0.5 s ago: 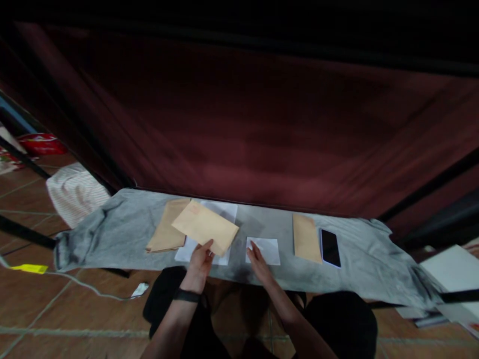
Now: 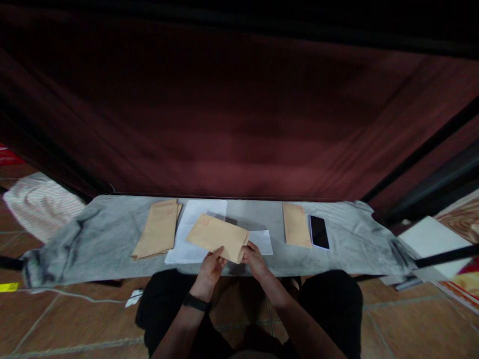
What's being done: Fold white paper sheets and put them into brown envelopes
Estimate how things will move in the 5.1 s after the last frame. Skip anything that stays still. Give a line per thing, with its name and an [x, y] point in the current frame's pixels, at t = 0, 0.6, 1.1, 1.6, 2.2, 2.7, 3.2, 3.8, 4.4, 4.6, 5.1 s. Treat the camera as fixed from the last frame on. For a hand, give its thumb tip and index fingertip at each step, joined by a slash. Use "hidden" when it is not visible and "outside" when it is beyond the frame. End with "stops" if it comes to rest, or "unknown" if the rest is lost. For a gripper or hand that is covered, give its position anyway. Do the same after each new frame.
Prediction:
brown envelope: [218, 237] [226, 249] [228, 250] [230, 251] [220, 249] [216, 252] [216, 251] [230, 246] [237, 248] [239, 247] [244, 245]
left hand: [225, 247]/[221, 249] [238, 270]/[242, 236] [237, 265]/[240, 235] [238, 266]/[242, 235] [231, 260]/[233, 231] [226, 262]/[227, 232] [228, 260]/[228, 231] [239, 261]/[243, 232] [244, 262]/[252, 235] [246, 261]/[253, 235] [249, 263]/[251, 237]
right hand: [242, 247]/[238, 244] [252, 251]/[247, 249] [254, 251]/[252, 249] [254, 254]/[248, 250] [264, 243]/[270, 235] [270, 240]/[270, 239] [268, 244]/[269, 245] [258, 244]/[254, 245] [263, 246]/[260, 250] [264, 248]/[261, 243] [268, 248]/[266, 240]

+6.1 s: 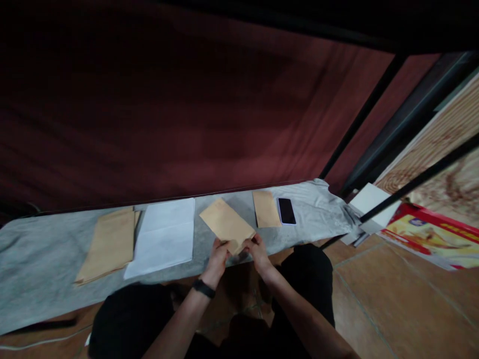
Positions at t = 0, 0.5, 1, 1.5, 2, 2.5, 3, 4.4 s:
brown envelope: [227, 224] [233, 214] stops
left hand: [234, 243]/[229, 238] [229, 227]/[230, 218] [238, 215]/[238, 206] [240, 215]/[242, 206] [243, 233]/[244, 222] [242, 245]/[245, 235] stops
right hand: [246, 241]/[245, 235] [250, 223]/[248, 218] [238, 234]/[235, 224] [245, 226]/[237, 226] [244, 220]/[240, 218] [240, 228]/[237, 220] [240, 230]/[237, 222] [238, 226]/[236, 216]

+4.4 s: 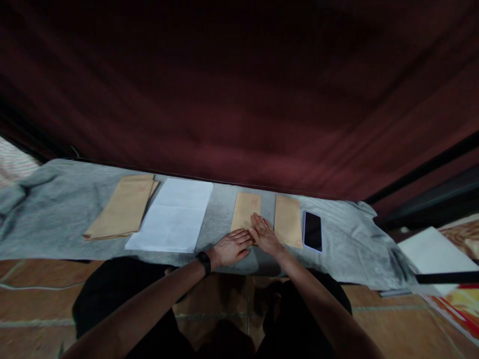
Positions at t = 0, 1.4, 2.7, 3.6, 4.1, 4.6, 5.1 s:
brown envelope: [245, 215] [247, 216] [248, 218] [248, 216] [248, 216] [249, 215] [266, 209]
left hand: [249, 253]/[255, 243] [252, 228]/[258, 219] [244, 251]/[249, 241] [240, 243]/[248, 238] [234, 246]/[244, 241] [234, 241]/[242, 240] [255, 226]/[253, 226]
right hand: [252, 230]/[251, 218] [255, 248]/[252, 232] [256, 247]/[251, 235] [250, 251]/[244, 238] [252, 255]/[249, 240] [252, 244]/[249, 234] [265, 228]/[264, 222]

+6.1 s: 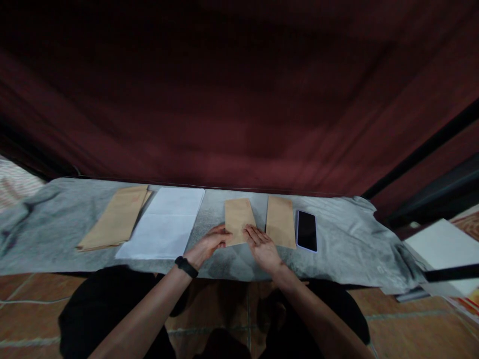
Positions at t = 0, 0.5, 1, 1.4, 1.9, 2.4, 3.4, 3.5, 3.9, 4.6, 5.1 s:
brown envelope: [240, 221] [239, 224] [239, 223] [239, 224] [239, 222] [239, 222] [239, 221] [240, 220] [255, 208] [278, 222] [278, 222]
left hand: [234, 238]/[237, 230] [247, 221]/[247, 211] [246, 214]/[247, 206] [250, 218]/[254, 209] [248, 237]/[253, 225] [244, 260]/[249, 244] [237, 253]/[246, 246] [237, 253]/[246, 246] [235, 255]/[239, 241] [233, 256]/[238, 245] [222, 248]/[224, 235]
right hand: [251, 245]/[242, 233] [243, 254]/[241, 240] [247, 249]/[240, 240] [244, 253]/[239, 242] [253, 244]/[246, 240] [255, 243]/[250, 233] unknown

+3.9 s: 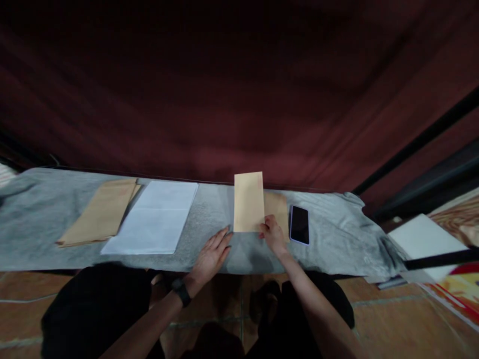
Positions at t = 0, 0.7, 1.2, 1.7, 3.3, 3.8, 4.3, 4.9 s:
brown envelope: [249, 202] [272, 216] stops
white paper sheet: [155, 216] [155, 216] [155, 216] [154, 220] [201, 222] [225, 220] [225, 221] [221, 218]
thin bunch of white sheets: hidden hidden hidden hidden [193, 227] [156, 222] [153, 221] [148, 219]
left hand: [228, 249]/[233, 235] [227, 250]/[232, 240] [215, 243]/[218, 230] [176, 232]/[176, 230] [183, 211]/[185, 210] [140, 207]/[141, 203] unknown
right hand: [262, 225]/[264, 224] [288, 234]/[285, 225] [253, 236]/[250, 225] [252, 236]/[247, 229] [226, 223]/[226, 221] [245, 221]/[244, 217] [247, 224]/[247, 212] [217, 234]/[217, 219]

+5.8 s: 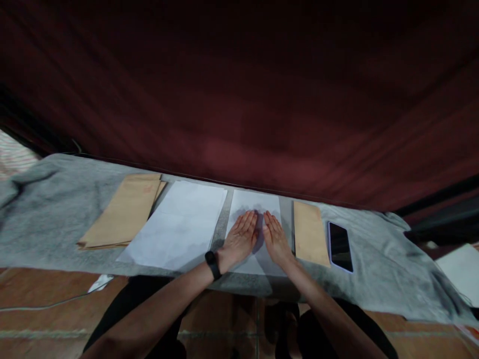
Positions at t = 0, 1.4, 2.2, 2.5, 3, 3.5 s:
left hand: [254, 234]/[257, 217] [252, 229]/[248, 213] [247, 227]/[246, 212] [243, 229]/[240, 213] [255, 258]/[253, 236] [250, 251]/[249, 232]
right hand: [265, 230]/[264, 215] [253, 208]/[253, 198] [258, 250]/[261, 232] [265, 255]/[270, 236] [266, 255]/[271, 236] [264, 262]/[265, 242]

